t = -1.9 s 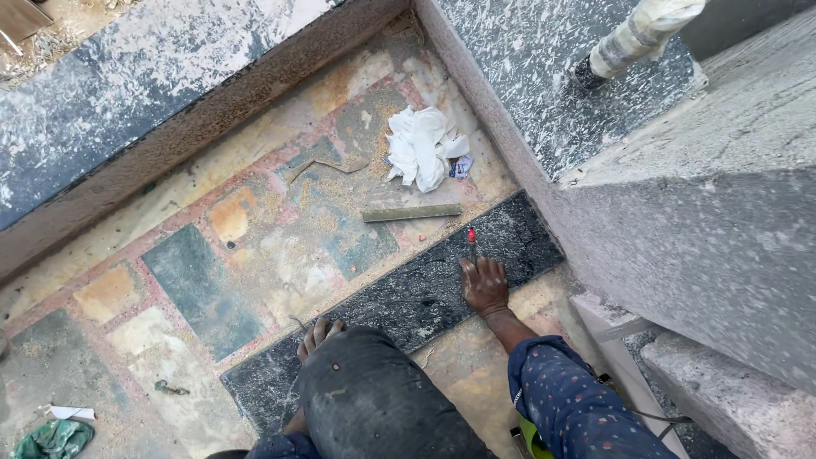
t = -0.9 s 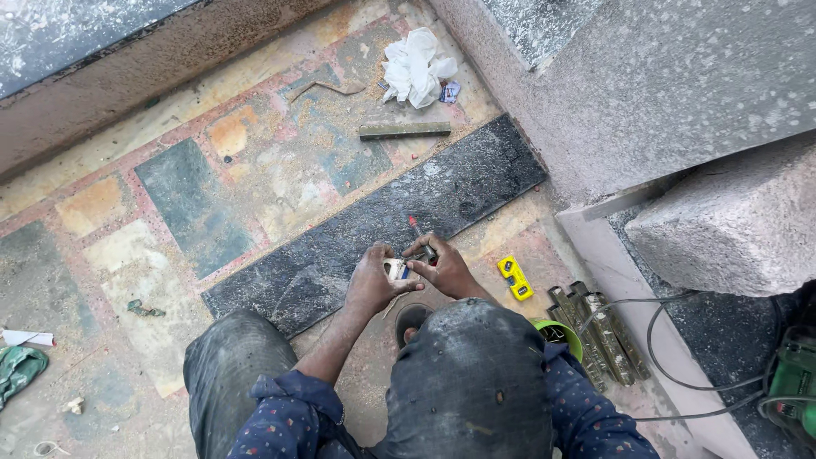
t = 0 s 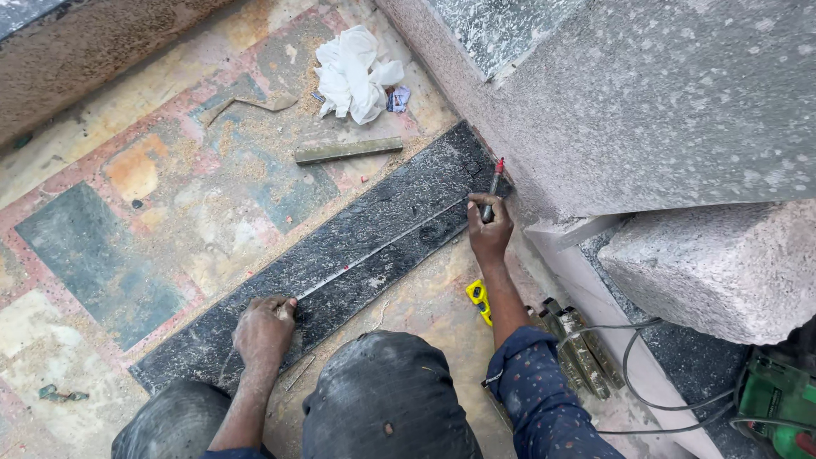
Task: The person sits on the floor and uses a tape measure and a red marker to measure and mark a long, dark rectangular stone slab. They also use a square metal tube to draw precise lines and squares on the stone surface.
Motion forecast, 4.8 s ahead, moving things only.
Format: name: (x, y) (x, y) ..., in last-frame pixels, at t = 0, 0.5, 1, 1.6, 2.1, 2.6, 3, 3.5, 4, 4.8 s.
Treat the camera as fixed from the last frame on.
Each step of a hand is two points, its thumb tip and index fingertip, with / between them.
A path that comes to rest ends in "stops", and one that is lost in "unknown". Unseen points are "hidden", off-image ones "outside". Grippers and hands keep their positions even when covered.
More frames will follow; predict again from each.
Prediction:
red-tipped marker: (493, 189) (484, 255) (489, 242) (418, 238) (408, 237) stops
right hand: (472, 203)/(476, 198) (478, 254)/(481, 239) (490, 233)/(498, 238) (398, 242)/(400, 236) (386, 240)/(391, 235) stops

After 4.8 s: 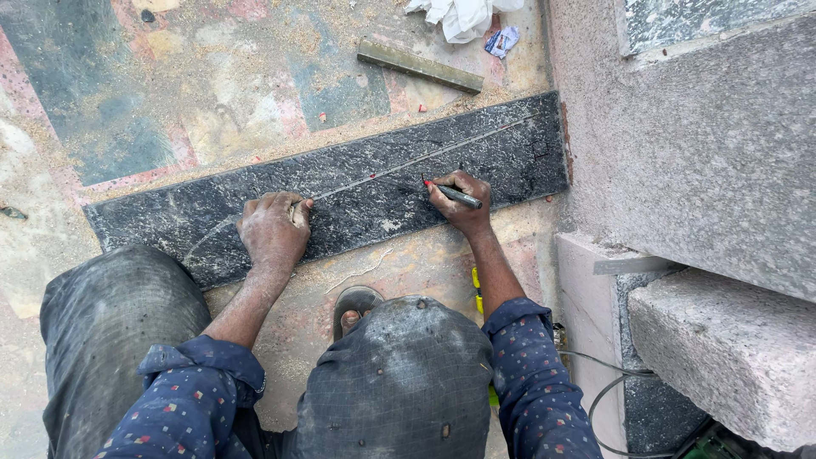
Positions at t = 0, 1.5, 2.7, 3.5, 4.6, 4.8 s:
tape measure with blue and white case: (297, 212) (432, 287) (433, 290) stops
red-tipped marker: (453, 194) (497, 230) (439, 200) stops
left hand: (308, 205)/(299, 203) (433, 261)/(428, 270) (435, 263)/(427, 275) stops
right hand: (431, 185)/(435, 183) (480, 214)/(480, 215) (423, 183)/(431, 185) stops

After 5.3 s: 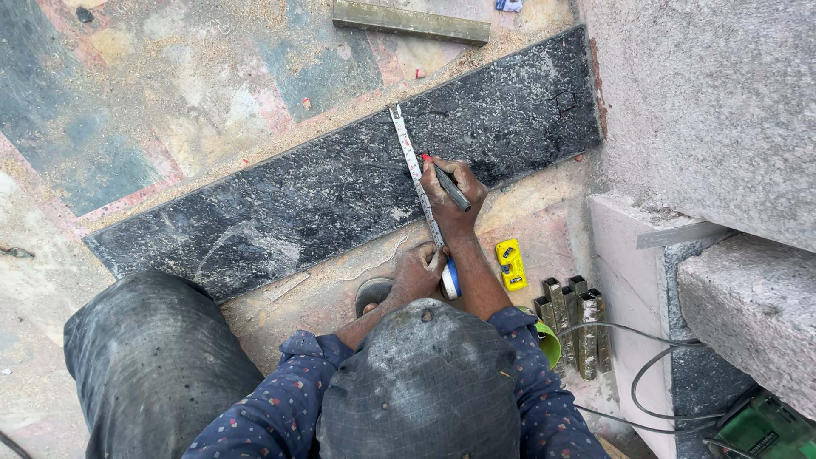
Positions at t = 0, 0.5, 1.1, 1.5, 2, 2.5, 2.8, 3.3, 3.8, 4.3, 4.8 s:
tape measure with blue and white case: (449, 279) (450, 279) (450, 277) (429, 272) (246, 248) (251, 227) (248, 223) (250, 228) (269, 207) stops
red-tipped marker: (446, 182) (452, 181) (456, 180) (488, 171) (503, 214) (460, 224) (476, 209) (480, 174) (491, 211) (474, 199) (445, 172)
left hand: (447, 249)/(439, 263) (448, 249)/(440, 263) (448, 248)/(441, 262) (429, 245)/(437, 255) (266, 244)/(256, 240) (266, 224)/(259, 224) (263, 220)/(251, 220) (263, 222)/(254, 222) (286, 203)/(272, 202) stops
right hand: (429, 165)/(437, 169) (433, 164)/(441, 166) (435, 163)/(443, 166) (474, 153)/(474, 155) (496, 191)/(487, 176) (444, 210)/(441, 195) (465, 191)/(461, 173) (456, 158)/(462, 144) (477, 198)/(474, 186) (474, 187)/(453, 168) (427, 166)/(430, 161)

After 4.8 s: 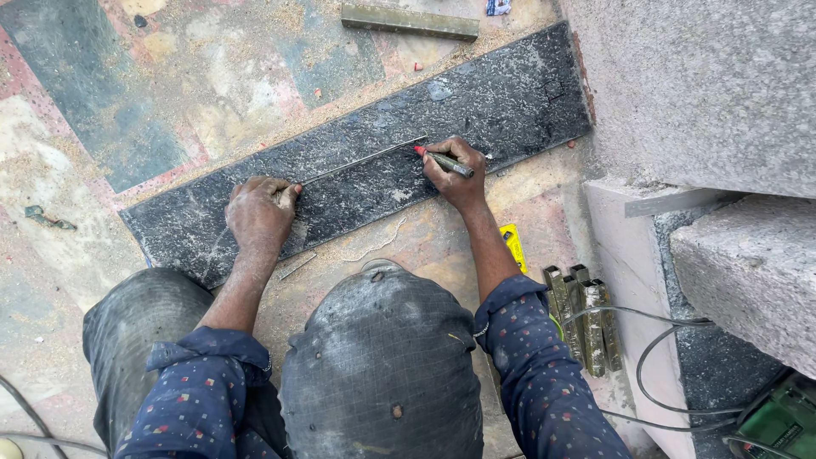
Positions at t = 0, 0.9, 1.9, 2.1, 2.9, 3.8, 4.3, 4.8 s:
tape measure with blue and white case: (284, 196) (284, 197) (249, 218) (271, 212) (287, 206) (267, 218) (215, 247) (216, 244)
red-tipped marker: (445, 161) (441, 159) (464, 181) (411, 204) (380, 189) (384, 187) (384, 190) (369, 203)
left hand: (299, 191)/(288, 193) (300, 191)/(288, 194) (265, 219)/(255, 217) (287, 207)/(273, 206) (300, 204)/(285, 206) (284, 212)/(269, 212) (227, 241)/(216, 243) (222, 236)/(211, 236)
right hand: (428, 155)/(431, 150) (424, 151)/(430, 151) (448, 170)/(445, 158) (397, 196)/(397, 178) (380, 182)/(374, 165) (378, 180)/(380, 159) (380, 182)/(386, 162) (346, 197)/(358, 181)

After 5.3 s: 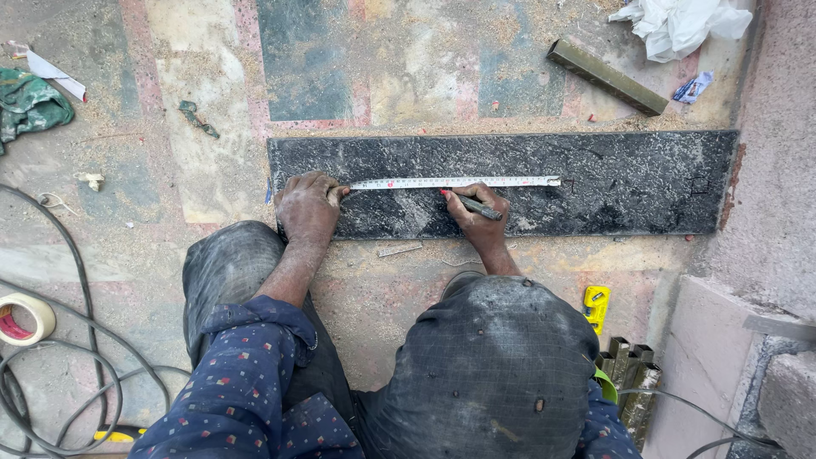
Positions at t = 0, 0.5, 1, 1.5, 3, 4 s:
tape measure with blue and white case: (337, 194) (337, 192) (337, 192) (338, 192) (326, 206) (422, 299)
red-tipped marker: (473, 204) (465, 205) (463, 204) (465, 205) (481, 200) (493, 195)
left hand: (343, 189)/(335, 186) (345, 189)/(335, 186) (347, 189)/(336, 187) (342, 189)/(334, 184) (331, 183)/(329, 183) (424, 271)/(425, 281)
right hand: (450, 193)/(454, 192) (444, 193)/(448, 192) (442, 193)/(446, 194) (444, 193)/(447, 196) (458, 190)/(459, 193) (475, 185)/(473, 189)

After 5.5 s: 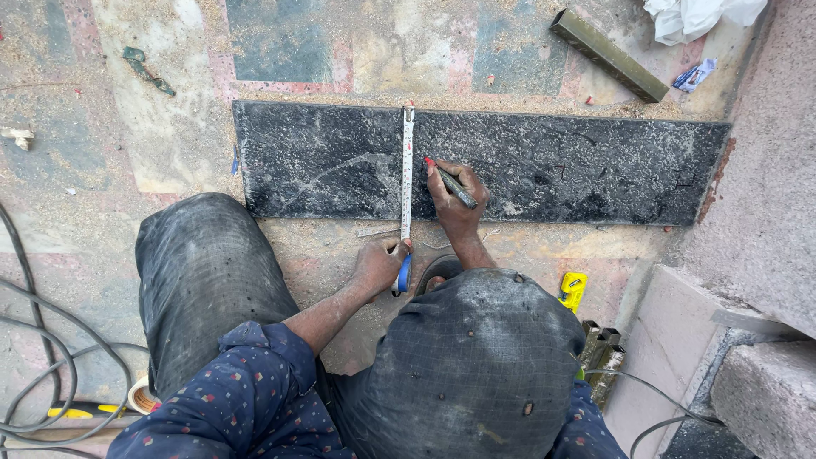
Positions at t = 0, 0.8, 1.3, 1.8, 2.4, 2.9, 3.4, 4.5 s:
red-tipped marker: (450, 182) (445, 183) (442, 186) (438, 187) (436, 189) (434, 190) (429, 192) (475, 182)
left hand: (407, 242)/(404, 254) (407, 242)/(405, 255) (409, 242)/(403, 255) (409, 240)/(403, 257) (408, 241)/(404, 252) (409, 240)/(403, 253) (403, 235)/(399, 251) (399, 224)/(405, 239)
right hand: (433, 169)/(438, 166) (431, 168)/(438, 169) (426, 170)/(434, 174) (422, 172)/(430, 174) (421, 172)/(431, 173) (420, 173)/(429, 175) (416, 174)/(427, 177) (462, 166)/(464, 167)

